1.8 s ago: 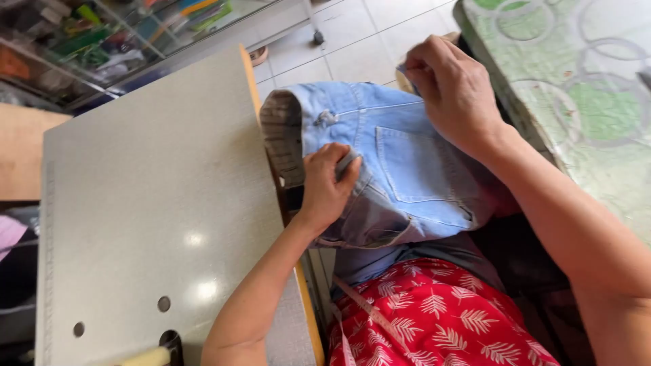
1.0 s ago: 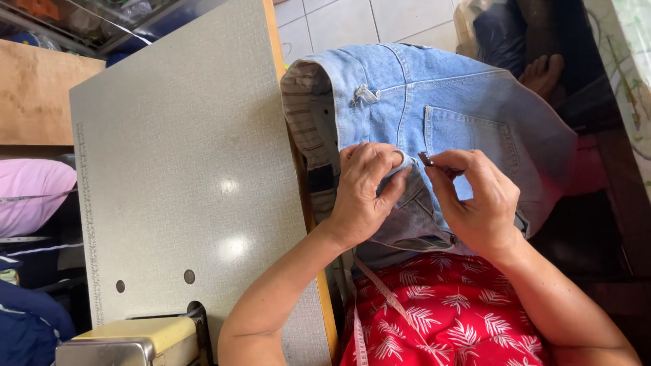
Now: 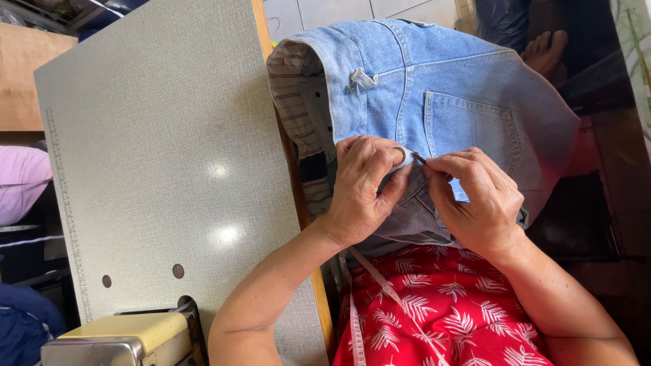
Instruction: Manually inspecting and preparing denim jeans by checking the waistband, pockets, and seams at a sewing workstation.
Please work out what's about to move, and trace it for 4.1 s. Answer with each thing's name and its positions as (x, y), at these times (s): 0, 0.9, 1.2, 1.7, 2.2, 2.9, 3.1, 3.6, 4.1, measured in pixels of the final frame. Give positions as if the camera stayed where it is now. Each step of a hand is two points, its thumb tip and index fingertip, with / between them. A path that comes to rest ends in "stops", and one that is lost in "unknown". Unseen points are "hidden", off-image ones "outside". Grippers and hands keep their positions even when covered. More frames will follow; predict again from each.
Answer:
light blue denim jeans: (427, 120) (426, 123) (426, 123) (423, 126) (423, 133) (427, 132) (425, 133) (422, 134) (420, 137)
small metal razor blade: (419, 159) (417, 162) (420, 162) (427, 138) (407, 155) (413, 153) (414, 161) (418, 181) (413, 179)
left hand: (410, 165)/(402, 169) (411, 167)/(404, 173) (409, 166)/(400, 171) (393, 178)/(385, 171) (394, 181)/(384, 179) (397, 178)/(393, 174) (397, 176)/(392, 173) (399, 184)/(393, 174) (402, 184)/(397, 179)
right hand: (435, 160)/(430, 163) (429, 160)/(424, 168) (433, 161)/(427, 167) (430, 162)/(418, 155) (403, 171)/(399, 170) (411, 170)/(407, 169) (409, 170)/(407, 169) (427, 185)/(429, 184) (423, 185)/(422, 184)

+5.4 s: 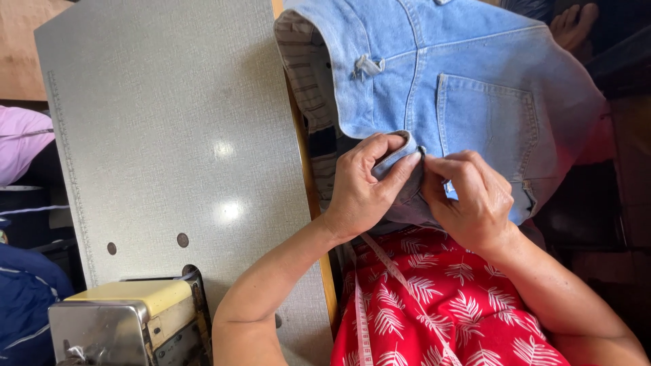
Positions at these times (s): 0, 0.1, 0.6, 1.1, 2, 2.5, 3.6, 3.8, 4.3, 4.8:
small metal razor blade: (423, 154) (421, 158) (429, 131) (427, 132) (442, 156) (432, 157) (440, 155) (439, 134) (426, 144) (431, 144)
left hand: (416, 152)/(412, 151) (410, 150)/(405, 148) (406, 160)/(402, 147) (415, 155)/(407, 149) (420, 163)/(417, 158) (422, 162)/(417, 162) (417, 166)/(407, 161) (413, 169)/(408, 161) (419, 167)/(411, 167) (418, 170)/(408, 171)
right hand: (432, 162)/(428, 162) (434, 164)/(432, 162) (422, 153)/(419, 145) (427, 146)/(426, 145) (454, 164)/(458, 159) (443, 165)/(442, 161) (450, 162)/(451, 159) (437, 162)/(430, 150) (435, 152)/(433, 153) (434, 157)/(433, 163)

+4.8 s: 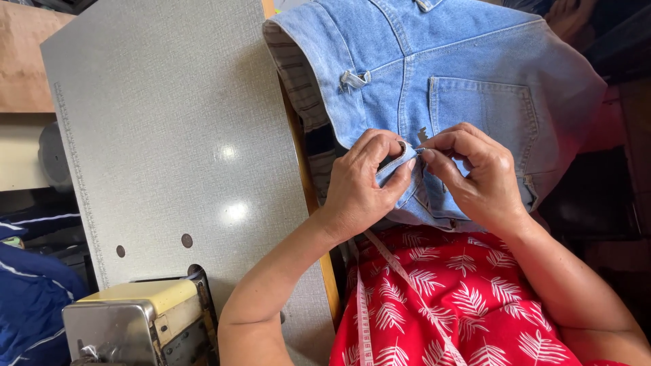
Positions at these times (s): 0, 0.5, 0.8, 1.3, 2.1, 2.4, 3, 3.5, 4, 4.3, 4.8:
light blue denim jeans: (431, 103) (430, 101) (431, 102) (427, 109) (421, 112) (421, 118) (418, 117) (412, 118) stops
small metal razor blade: (422, 134) (433, 132) (427, 137) (432, 134) (419, 145) (414, 152) (434, 142) (421, 163) (416, 163) stops
left hand: (410, 161)/(399, 162) (407, 166)/(416, 157) (412, 165)/(417, 150) (391, 161)/(385, 131) (407, 166)/(407, 168) (395, 169)/(401, 162) (408, 165)/(403, 162) (409, 170)/(402, 161) stops
right hand: (427, 147)/(426, 153) (427, 157)/(429, 147) (427, 161)/(429, 154) (434, 152)/(432, 149) (418, 164)/(420, 164) (414, 166)/(412, 166) (442, 152)/(435, 154) (435, 167)/(433, 167) (434, 166)/(425, 168) (433, 171)/(424, 169) (429, 172)/(419, 169)

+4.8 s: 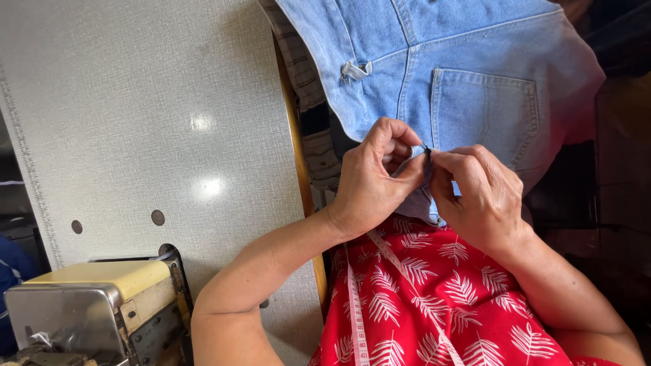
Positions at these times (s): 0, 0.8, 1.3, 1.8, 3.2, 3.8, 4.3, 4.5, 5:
small metal razor blade: (427, 154) (435, 138) (437, 135) (442, 161) (447, 134) (441, 143) (482, 143) (447, 166) (435, 158)
left hand: (421, 156)/(415, 143) (423, 166)/(426, 160) (428, 166)/(427, 165) (431, 166)/(425, 158) (425, 168)/(432, 152) (422, 170)/(428, 150) (426, 167)/(423, 159) stops
right hand: (442, 159)/(433, 156) (436, 160)/(437, 155) (446, 153)/(434, 153) (458, 166)/(457, 165) (442, 162)/(440, 152) (440, 159)/(440, 155) (492, 158)/(476, 158) (461, 175)/(465, 165) (448, 170)/(446, 166)

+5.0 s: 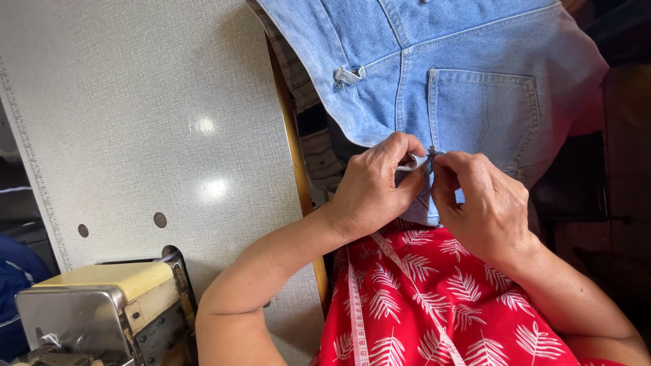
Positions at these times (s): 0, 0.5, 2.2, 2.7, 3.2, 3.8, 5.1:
light blue denim jeans: (431, 95) (430, 96) (342, 99) (351, 95) (405, 90) (436, 84) (539, 72)
small metal razor blade: (432, 154) hidden hidden hidden (474, 110) (455, 129) hidden
left hand: (424, 168)/(419, 155) (420, 168)/(422, 158) (421, 178)/(434, 175) (418, 159)/(421, 148) (424, 97)/(426, 81) (416, 112)/(417, 92) (496, 122)/(517, 133)

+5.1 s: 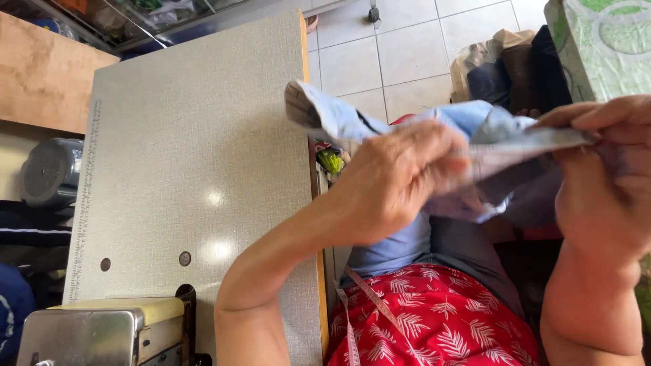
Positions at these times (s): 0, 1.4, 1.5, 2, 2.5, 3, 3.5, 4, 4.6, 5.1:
light blue denim jeans: (468, 147) (422, 157) (422, 158) (422, 158) (421, 163) stops
left hand: (444, 162)/(456, 169) (439, 133)/(437, 137) (438, 133)/(435, 136) (439, 139)/(436, 143) (440, 143)/(436, 147) (441, 143)/(437, 147) (444, 144)/(438, 148) (444, 146)/(436, 148) (442, 149)/(435, 149) (439, 148)/(433, 146)
right hand: (559, 148)/(578, 127) (465, 151)/(443, 151) (467, 153)/(446, 155) (449, 153)/(452, 149) (453, 161)/(456, 158) (448, 158)/(452, 155) (443, 168)/(449, 165) (447, 160)/(445, 161) (457, 189)/(473, 194) (450, 213)/(452, 218)

